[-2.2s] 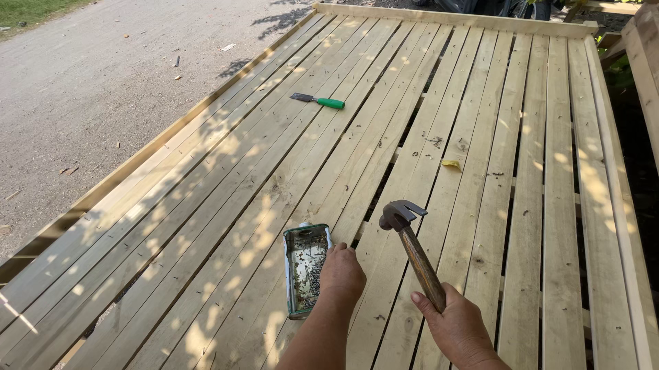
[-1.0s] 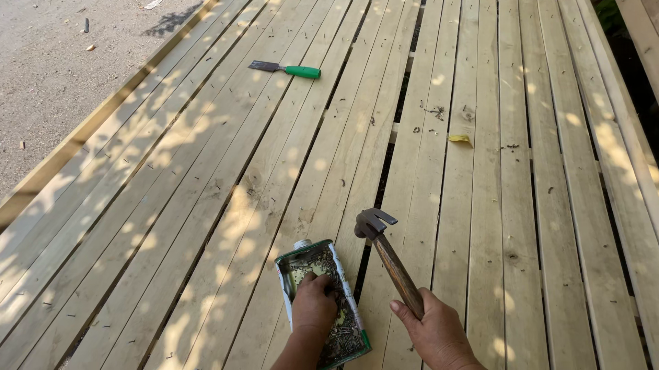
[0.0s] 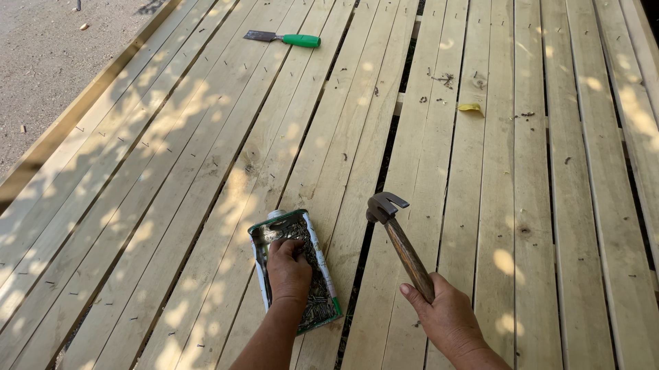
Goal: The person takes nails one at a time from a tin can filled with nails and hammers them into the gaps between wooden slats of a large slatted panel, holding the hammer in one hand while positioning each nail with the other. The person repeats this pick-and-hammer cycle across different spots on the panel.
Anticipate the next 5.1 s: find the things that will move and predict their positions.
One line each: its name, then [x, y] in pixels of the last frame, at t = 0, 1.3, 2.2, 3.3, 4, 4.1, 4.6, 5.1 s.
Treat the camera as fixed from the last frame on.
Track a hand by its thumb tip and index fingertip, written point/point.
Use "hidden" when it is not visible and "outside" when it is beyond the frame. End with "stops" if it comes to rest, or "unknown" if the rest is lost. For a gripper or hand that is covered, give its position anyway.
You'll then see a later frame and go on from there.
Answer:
claw hammer with wooden handle: [402, 244] [408, 236] [390, 220] [396, 215] [395, 222] [392, 219] [389, 216] [379, 213]
left hand: [300, 253]/[302, 243] [349, 198]/[351, 198] [356, 202]/[356, 201] [366, 249]/[359, 219] [370, 247]/[360, 219] [370, 246]/[360, 219] [368, 246]/[360, 219] [374, 249]/[361, 219]
right hand: [400, 286]/[418, 302] [409, 277]/[430, 291] [389, 260]/[408, 273] [390, 257]/[410, 269] [391, 256]/[412, 264] [393, 258]/[415, 268] [393, 252]/[417, 262] [383, 249]/[406, 258]

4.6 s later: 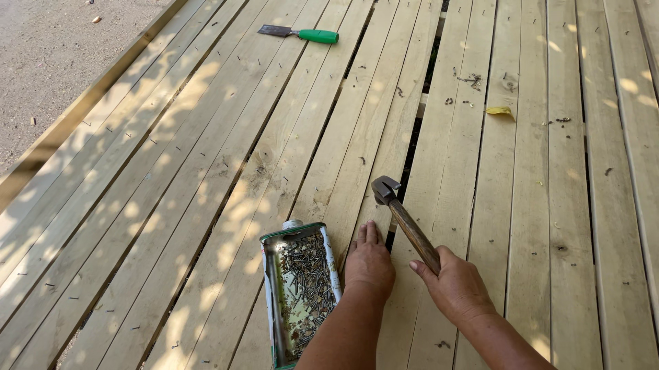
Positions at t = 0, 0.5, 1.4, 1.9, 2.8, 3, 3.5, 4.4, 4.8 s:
claw hammer with wooden handle: [407, 224] [397, 221] [408, 228] [387, 242] [391, 240] [395, 239] [399, 238] [405, 233] [414, 217]
left hand: [382, 255]/[374, 226] [388, 258]/[375, 226] [383, 250]/[377, 221] [320, 272]/[315, 248] [300, 251]/[302, 228] [297, 255]/[298, 228] [303, 265]/[305, 247] [301, 237]/[304, 223] [327, 199]/[328, 196]
right hand: [410, 263]/[436, 275] [400, 260]/[423, 270] [407, 267]/[431, 281] [386, 285]/[408, 296] [387, 284]/[407, 295] [389, 281]/[408, 291] [392, 281]/[411, 295] [397, 275]/[416, 292] [404, 259]/[422, 275]

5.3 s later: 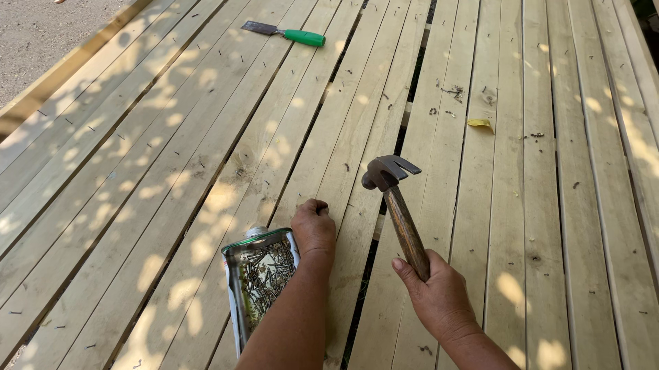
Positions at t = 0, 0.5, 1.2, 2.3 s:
claw hammer with wooden handle: [402, 216] [398, 216] [391, 233] [361, 224]
right hand: [393, 260]/[409, 277] [391, 261]/[409, 276] [387, 277]/[405, 294] [363, 265]/[384, 275]

